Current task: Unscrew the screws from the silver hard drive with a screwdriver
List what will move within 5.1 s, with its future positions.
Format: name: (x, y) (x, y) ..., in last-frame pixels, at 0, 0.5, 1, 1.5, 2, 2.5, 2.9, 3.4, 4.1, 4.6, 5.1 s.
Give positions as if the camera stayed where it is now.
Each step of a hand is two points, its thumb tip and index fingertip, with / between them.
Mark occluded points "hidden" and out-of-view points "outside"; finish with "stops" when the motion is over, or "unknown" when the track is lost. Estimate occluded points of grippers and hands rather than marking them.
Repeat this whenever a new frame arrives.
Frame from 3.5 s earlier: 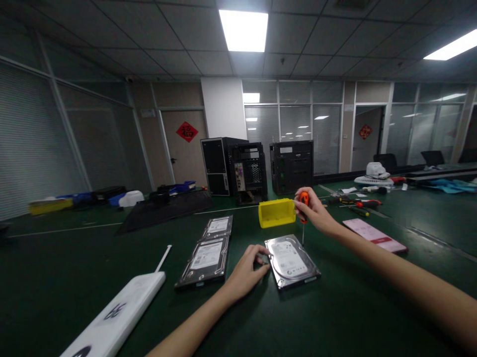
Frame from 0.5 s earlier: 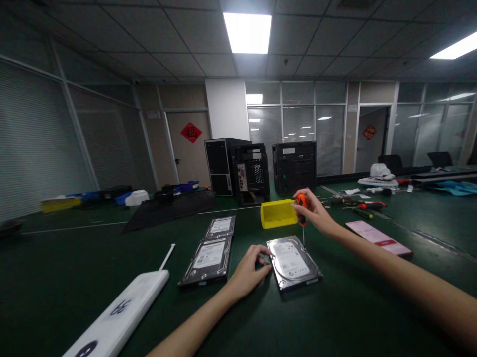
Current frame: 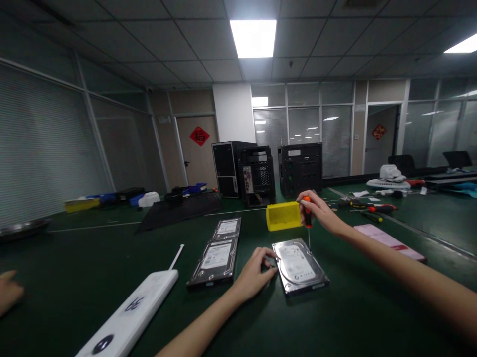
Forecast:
orange-handled screwdriver: (308, 218) (306, 220) (308, 220) (304, 222) (306, 222) (309, 221) (314, 219) (329, 216) (317, 242) stops
right hand: (304, 204)/(299, 202) (300, 207)/(297, 205) (305, 203)/(299, 204) (298, 209)/(295, 202) (302, 206)/(297, 201) (302, 208)/(301, 202) (313, 201)/(309, 197) (323, 201)/(320, 196) (313, 252)/(311, 249) stops

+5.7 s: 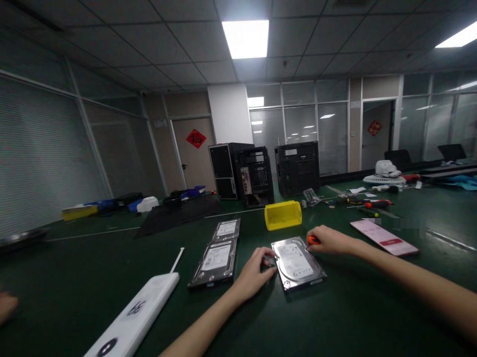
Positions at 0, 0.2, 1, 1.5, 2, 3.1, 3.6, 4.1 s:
orange-handled screwdriver: (315, 240) (313, 240) (314, 240) (314, 240) (315, 239) (307, 211) (307, 214) (312, 201)
right hand: (311, 249)/(310, 246) (312, 249)/(311, 246) (312, 248)/(310, 246) (312, 250)/(311, 247) (313, 249)/(312, 248) (302, 198)/(300, 193) (301, 203)/(300, 198) (303, 207)/(301, 203)

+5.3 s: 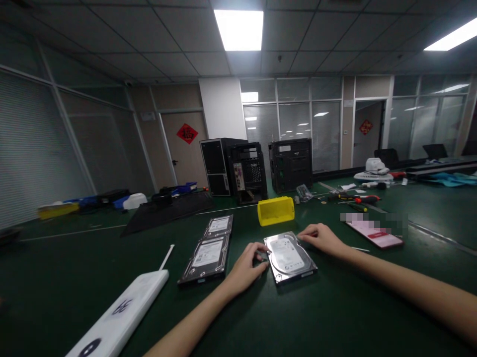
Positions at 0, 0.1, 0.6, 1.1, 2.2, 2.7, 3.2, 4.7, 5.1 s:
silver hard drive: (288, 257) (288, 257) (288, 257) (289, 256) (290, 255) (288, 247) stops
left hand: (267, 263)/(270, 252) (267, 264)/(270, 252) (266, 264)/(269, 252) (268, 263)/(271, 251) (287, 282)/(270, 244) unknown
right hand: (303, 237)/(298, 238) (303, 237)/(298, 238) (301, 240)/(298, 239) (303, 237)/(303, 236) (302, 233)/(301, 233) (302, 233)/(300, 233) (303, 228)/(302, 229) (302, 235)/(298, 235) (301, 233)/(299, 232)

